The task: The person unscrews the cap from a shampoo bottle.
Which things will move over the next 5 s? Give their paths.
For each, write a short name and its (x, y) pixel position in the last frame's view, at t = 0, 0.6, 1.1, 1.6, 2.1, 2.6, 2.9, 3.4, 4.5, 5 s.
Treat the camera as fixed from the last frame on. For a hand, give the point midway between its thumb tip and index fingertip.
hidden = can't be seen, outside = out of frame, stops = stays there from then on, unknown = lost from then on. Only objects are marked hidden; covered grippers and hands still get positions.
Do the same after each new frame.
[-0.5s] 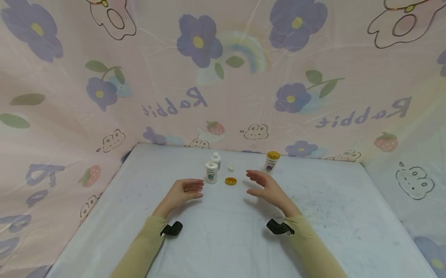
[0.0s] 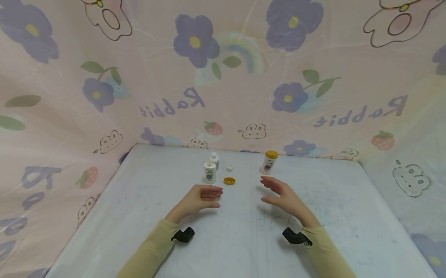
white shampoo bottle with purple label: (268, 164) (268, 164) (268, 164) (268, 164) (268, 163) (268, 163) (268, 165) (264, 169) (256, 183) (255, 183)
yellow bottle cap: (272, 154) (272, 154) (272, 154) (272, 154) (272, 154) (272, 154) (271, 155) (269, 159) (262, 172) (260, 173)
left hand: (222, 199) (247, 189) (259, 173) (266, 163) (269, 164) (269, 165) (268, 166) (265, 171) (258, 185) (256, 186)
right hand: (264, 189) (282, 184) (285, 170) (277, 157) (273, 155) (273, 155) (273, 156) (270, 160) (263, 174) (261, 174)

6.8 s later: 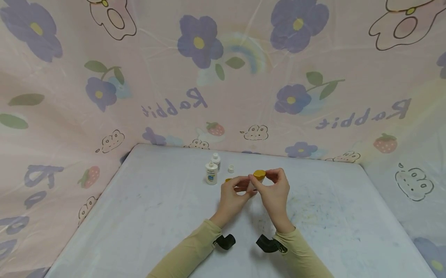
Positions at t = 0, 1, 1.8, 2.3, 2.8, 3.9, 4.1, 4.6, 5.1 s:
left hand: (258, 186) (254, 187) (254, 189) (253, 190) (249, 185) (249, 184) (251, 186) (252, 188) (252, 189)

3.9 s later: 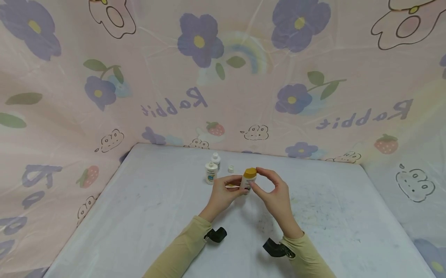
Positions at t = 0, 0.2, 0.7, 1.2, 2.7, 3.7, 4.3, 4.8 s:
yellow bottle cap: (250, 173) (252, 174) (256, 177) (259, 178) (256, 173) (256, 174) (258, 175) (258, 177)

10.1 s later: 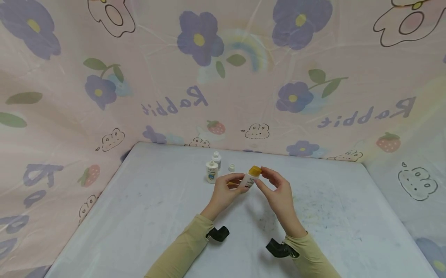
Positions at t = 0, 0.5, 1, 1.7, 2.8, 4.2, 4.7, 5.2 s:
white shampoo bottle with purple label: (247, 181) (248, 184) (249, 183) (249, 184) (245, 184) (211, 185) stops
yellow bottle cap: (255, 171) (258, 174) (258, 173) (259, 173) (262, 172) (243, 187) (236, 195) (232, 196)
left hand: (250, 183) (251, 184) (251, 185) (251, 185) (246, 186) (213, 185) stops
right hand: (260, 174) (258, 172) (260, 171) (259, 173) (263, 173) (242, 190) (236, 197) (232, 198)

